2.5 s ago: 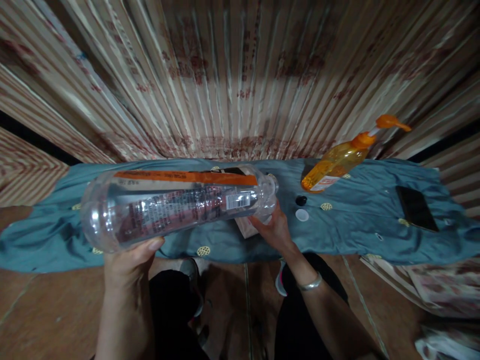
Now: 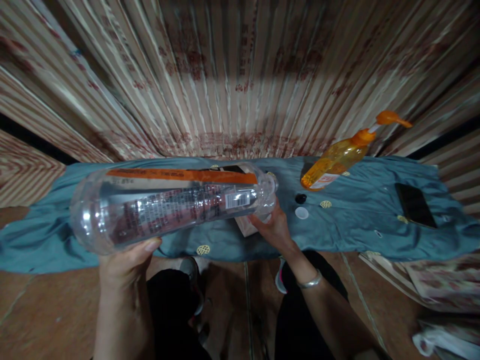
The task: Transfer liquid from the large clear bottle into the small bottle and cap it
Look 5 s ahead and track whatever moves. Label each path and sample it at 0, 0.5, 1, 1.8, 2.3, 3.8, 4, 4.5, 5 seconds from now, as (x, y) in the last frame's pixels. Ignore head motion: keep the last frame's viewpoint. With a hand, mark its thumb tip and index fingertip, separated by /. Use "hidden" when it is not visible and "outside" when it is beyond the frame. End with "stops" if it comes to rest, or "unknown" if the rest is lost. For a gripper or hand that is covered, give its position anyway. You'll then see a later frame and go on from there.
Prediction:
left hand: (162, 231)/(107, 178) (162, 232)/(130, 197) (158, 232)/(133, 205) (162, 233)/(130, 207) (161, 233)/(132, 210) stops

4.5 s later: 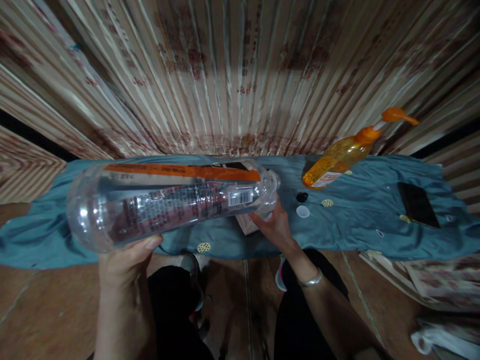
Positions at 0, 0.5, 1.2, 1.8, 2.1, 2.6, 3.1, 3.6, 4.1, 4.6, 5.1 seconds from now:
left hand: (161, 230)/(133, 206) (155, 227)/(133, 208) (162, 227)/(126, 194) (159, 224)/(104, 172) (159, 229)/(127, 195) (158, 231)/(125, 185) (157, 231)/(135, 191) (164, 226)/(144, 182) (175, 227)/(157, 188) (176, 224)/(153, 182) (175, 226)/(150, 177)

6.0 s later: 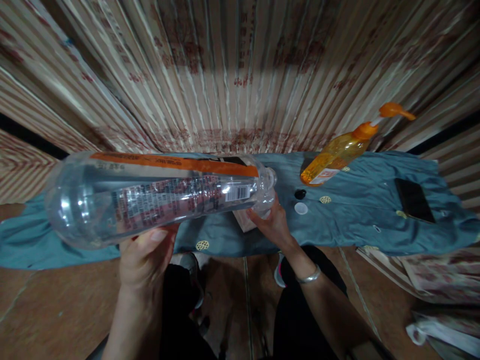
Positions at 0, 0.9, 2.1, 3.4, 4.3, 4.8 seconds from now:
left hand: (169, 223)/(143, 181) (178, 220)/(150, 171) (178, 229)/(154, 184) (181, 230)/(151, 184) (178, 231)/(157, 187) (184, 228)/(156, 181)

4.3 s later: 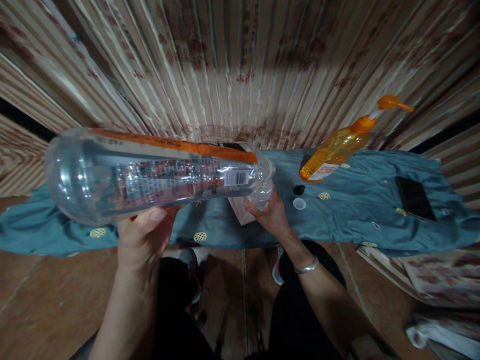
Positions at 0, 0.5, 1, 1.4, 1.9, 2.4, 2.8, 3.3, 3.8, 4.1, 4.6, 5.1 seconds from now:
left hand: (172, 205)/(154, 167) (177, 201)/(153, 160) (177, 203)/(151, 160) (175, 201)/(147, 151) (177, 203)/(149, 164) (175, 202)/(143, 158) (177, 203)/(138, 151) (173, 205)/(140, 157) (176, 205)/(148, 162) (176, 205)/(149, 160) (179, 199)/(139, 144) (178, 199)/(138, 144)

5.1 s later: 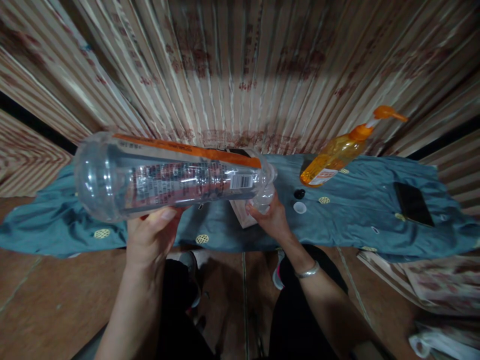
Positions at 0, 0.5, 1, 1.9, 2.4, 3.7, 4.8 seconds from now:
large clear bottle with orange-striped label: (169, 178) (170, 177) (168, 179) (162, 177) (161, 177) stops
left hand: (187, 201)/(150, 150) (181, 201)/(160, 167) (174, 201)/(151, 165) (175, 202)/(143, 159) (175, 202)/(134, 154) (177, 200)/(134, 147) (179, 201)/(131, 145)

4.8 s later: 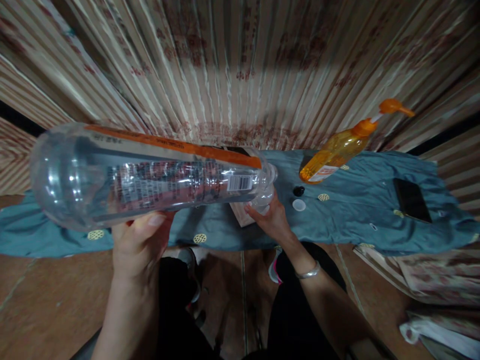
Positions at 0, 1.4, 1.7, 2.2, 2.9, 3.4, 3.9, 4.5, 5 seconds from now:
left hand: (172, 207)/(116, 145) (173, 207)/(109, 142) (173, 208)/(96, 132) (174, 209)/(86, 128) (173, 207)/(89, 134) (176, 209)/(88, 121) (174, 208)/(87, 129) (173, 209)/(84, 126) (170, 212)/(81, 131)

